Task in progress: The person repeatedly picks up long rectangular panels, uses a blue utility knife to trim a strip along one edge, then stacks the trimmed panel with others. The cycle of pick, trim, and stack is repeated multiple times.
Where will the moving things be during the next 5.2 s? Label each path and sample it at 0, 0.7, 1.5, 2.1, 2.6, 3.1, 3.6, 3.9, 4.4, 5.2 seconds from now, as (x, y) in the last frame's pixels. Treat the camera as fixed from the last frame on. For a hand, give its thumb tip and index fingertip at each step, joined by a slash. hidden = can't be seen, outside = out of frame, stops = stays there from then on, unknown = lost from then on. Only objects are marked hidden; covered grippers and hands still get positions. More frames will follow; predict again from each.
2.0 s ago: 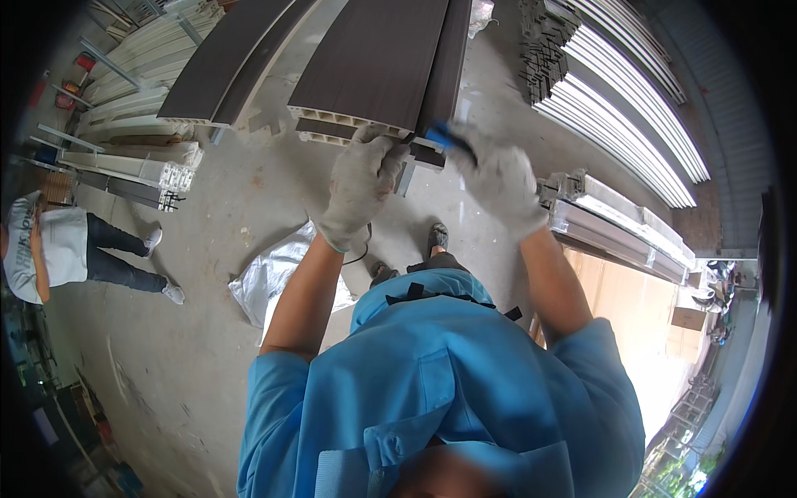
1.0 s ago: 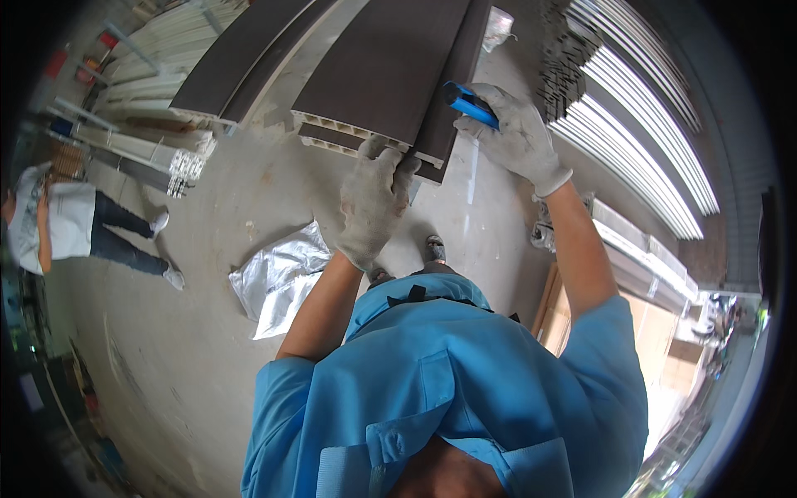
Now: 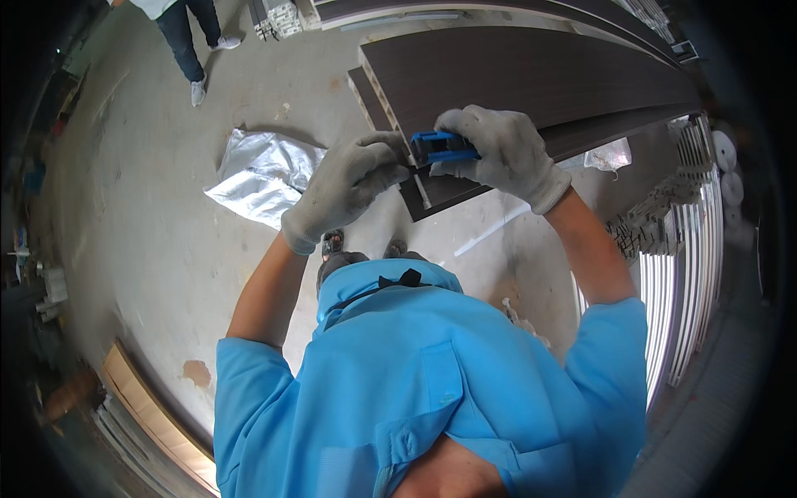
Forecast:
blue utility knife: (445, 147) (435, 254) (382, 266) (378, 246) (437, 296) (509, 296) (680, 253) (720, 232) (734, 144) (668, 266)
black rubber strip: hidden (367, 192) (293, 202) (271, 208) (256, 193) (337, 28) (658, 158) (664, 161) (606, 36) hidden
left hand: (402, 178)/(398, 168) (383, 246)/(392, 226) (373, 210)/(388, 177) (338, 218)/(338, 229) (256, 135)/(277, 150) outside (746, 294)/(747, 284) (648, 164)/(652, 140) (568, 18)/(559, 14) outside
right hand: (439, 163)/(447, 128) (447, 288)/(453, 235) (379, 310)/(403, 269) (378, 269)/(396, 259) (435, 309)/(439, 326) (495, 295)/(491, 297) (694, 235)/(689, 221) (725, 226)/(718, 219) (727, 135)/(723, 133) (660, 265)/(663, 270)

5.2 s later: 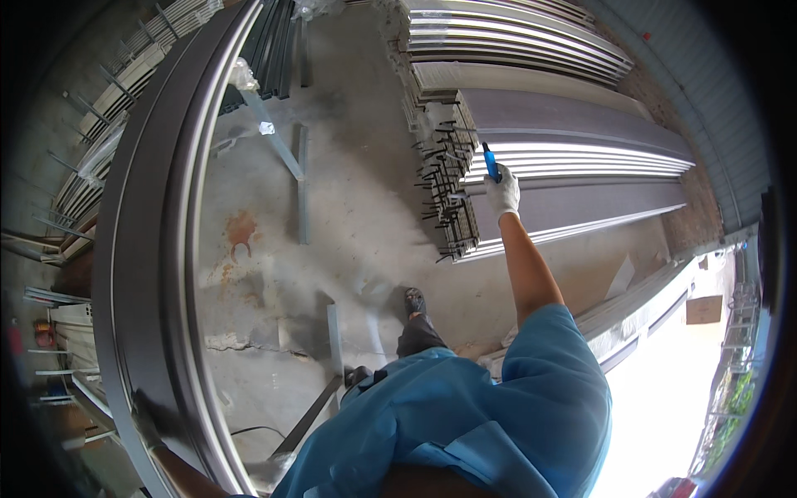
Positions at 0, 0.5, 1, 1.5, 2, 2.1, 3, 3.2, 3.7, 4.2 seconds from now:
blue utility knife: (491, 163) (487, 109) (492, 114) stops
long dark brown panel: (159, 249) (159, 249) (159, 249) (156, 243) (143, 223) (137, 215) (261, 204) (336, 254) (527, 226) (627, 204)
left hand: (134, 395)/(134, 390) (146, 423)/(141, 426) (130, 373)/(131, 370) (131, 328)/(128, 324) (111, 337)/(120, 339) (109, 345)/(115, 344) (283, 452)/(246, 431) (350, 484)/(313, 465) (462, 453)/(424, 442) (563, 363)/(545, 347)
right hand: (484, 178)/(495, 166) (486, 121)/(494, 110) (291, 241)/(285, 228) (186, 245)/(198, 235) (190, 184)/(197, 196) (193, 168)/(200, 183) (309, 157)/(292, 174) (369, 187)/(336, 199) (530, 181)/(481, 182) (627, 197)/(592, 190)

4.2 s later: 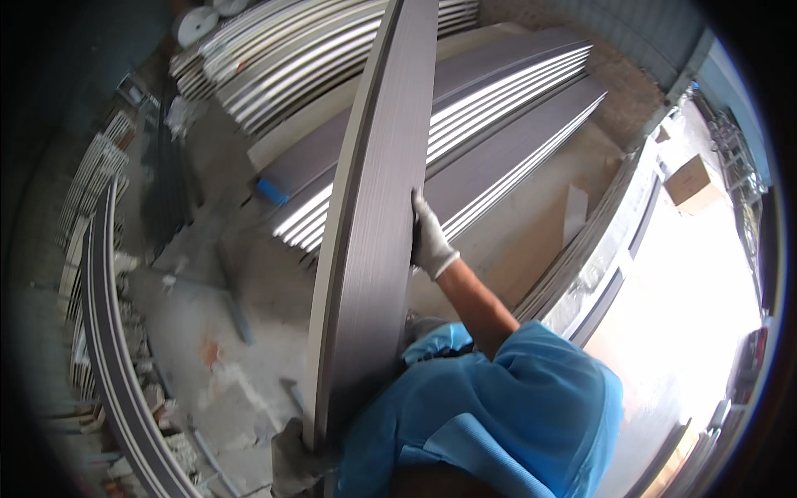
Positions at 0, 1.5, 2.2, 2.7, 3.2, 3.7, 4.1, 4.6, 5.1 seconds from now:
long dark brown panel: (380, 224) (529, 150) (521, 157) (517, 164) (509, 172) (506, 189) (508, 187) (505, 190) (459, 222)
left hand: (341, 449)/(313, 437) (481, 175)/(460, 160) (480, 166)/(467, 158) (475, 168)/(458, 162) (468, 170)/(460, 174) (432, 248)/(441, 255) (433, 241)/(443, 250) (446, 231)/(452, 243) (423, 272)/(432, 281)
right hand: (419, 190)/(393, 200) (559, 151)/(547, 160) (552, 147)/(548, 157) (546, 141)/(551, 166) (549, 149)/(554, 171) (553, 144)/(553, 163) (551, 143)/(560, 162) (555, 142)/(558, 159) (567, 143)/(568, 140)

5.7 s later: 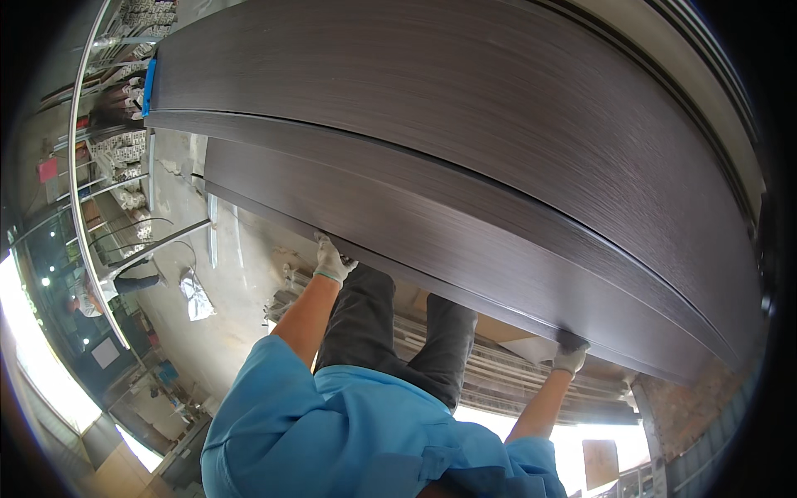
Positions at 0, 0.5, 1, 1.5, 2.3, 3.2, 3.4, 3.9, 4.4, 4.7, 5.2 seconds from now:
blue utility knife: (149, 86) (149, 86) (149, 86) (149, 86) (156, 95) (82, 175) (86, 179) (80, 181) (94, 151) (69, 133) (59, 125)
long dark brown panel: (442, 249) (425, 220) (363, 206) stops
black rubber strip: hidden hidden hidden hidden hidden hidden hidden hidden (54, 176) (53, 146) (62, 147)
left hand: (318, 231)/(340, 234) (343, 233)/(361, 245) (336, 262)/(343, 257) (257, 312)/(264, 314) (102, 241)/(104, 236) (104, 225)/(105, 225) (108, 220)/(110, 221) (85, 214)/(88, 212) (49, 181)/(54, 172) (54, 155)/(57, 146) (62, 148)/(63, 142)
right hand: (590, 346)/(580, 333) (599, 332)/(587, 340) (408, 192)/(415, 189) (175, 84)/(191, 52) (175, 74)/(180, 74) (89, 171)/(95, 165) (92, 176)/(97, 166) (86, 183)/(93, 170) (99, 144)/(107, 139) (71, 125)/(79, 123) (57, 116)/(62, 119)

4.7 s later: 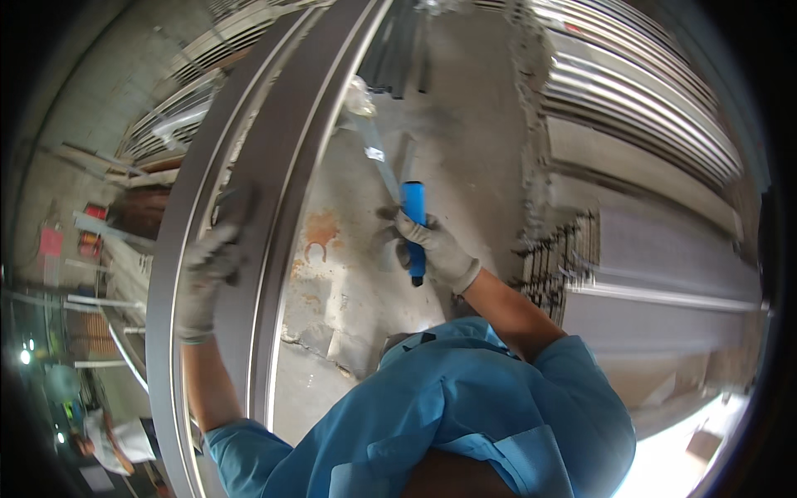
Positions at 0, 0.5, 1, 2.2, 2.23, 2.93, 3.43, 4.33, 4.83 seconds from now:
blue utility knife: (415, 232) (266, 181) (331, 14) outside outside outside stops
black rubber strip: (224, 224) (257, 245) (268, 127) (348, 50) (349, 49) (351, 50) (354, 42) (351, 38) (351, 45)
left hand: (228, 252)/(233, 231) (259, 247)/(258, 234) (234, 233)/(236, 221) (365, 29)/(361, 26) (365, 30)/(360, 27) (364, 30)/(363, 32) (369, 20)/(359, 15) (375, 3)/(366, 0) (362, 41)/(354, 39)
right hand: (401, 214)/(387, 224) (250, 153)/(243, 174) (322, 10)/(320, 11) outside outside (379, 4)/(378, 3) stops

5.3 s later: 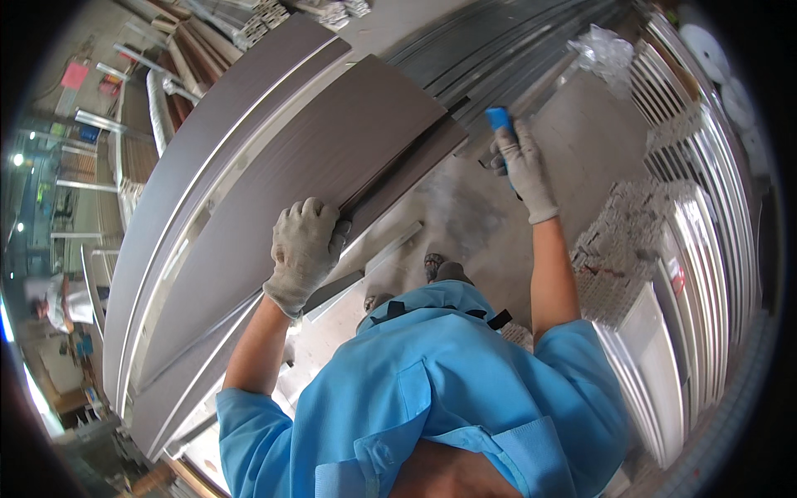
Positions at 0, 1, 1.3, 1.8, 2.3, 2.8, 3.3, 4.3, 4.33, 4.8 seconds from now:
blue utility knife: (504, 139) (483, 137) (482, 128) (404, 192) (473, 121) (408, 177) (423, 160) (246, 344) (244, 349) (375, 246)
black rubber strip: (305, 247) (319, 241) (322, 244) (328, 245) (332, 234) (270, 288) (229, 344) (211, 363) (212, 363) (223, 352)
left hand: (343, 226)/(334, 222) (368, 217)/(359, 210) (370, 216)/(362, 209) (372, 213)/(366, 205) (371, 214)/(361, 207) (287, 279)/(289, 273) (212, 371)/(213, 367) (229, 367)/(226, 359) stops
right hand: (498, 131)/(501, 126) (480, 143)/(493, 134) (476, 135)/(489, 121) (404, 201)/(415, 177) (467, 123)/(482, 119) (403, 183)/(417, 162) (416, 169)/(432, 153) (243, 347)/(245, 331) (242, 350)/(244, 335) (361, 257)/(389, 237)

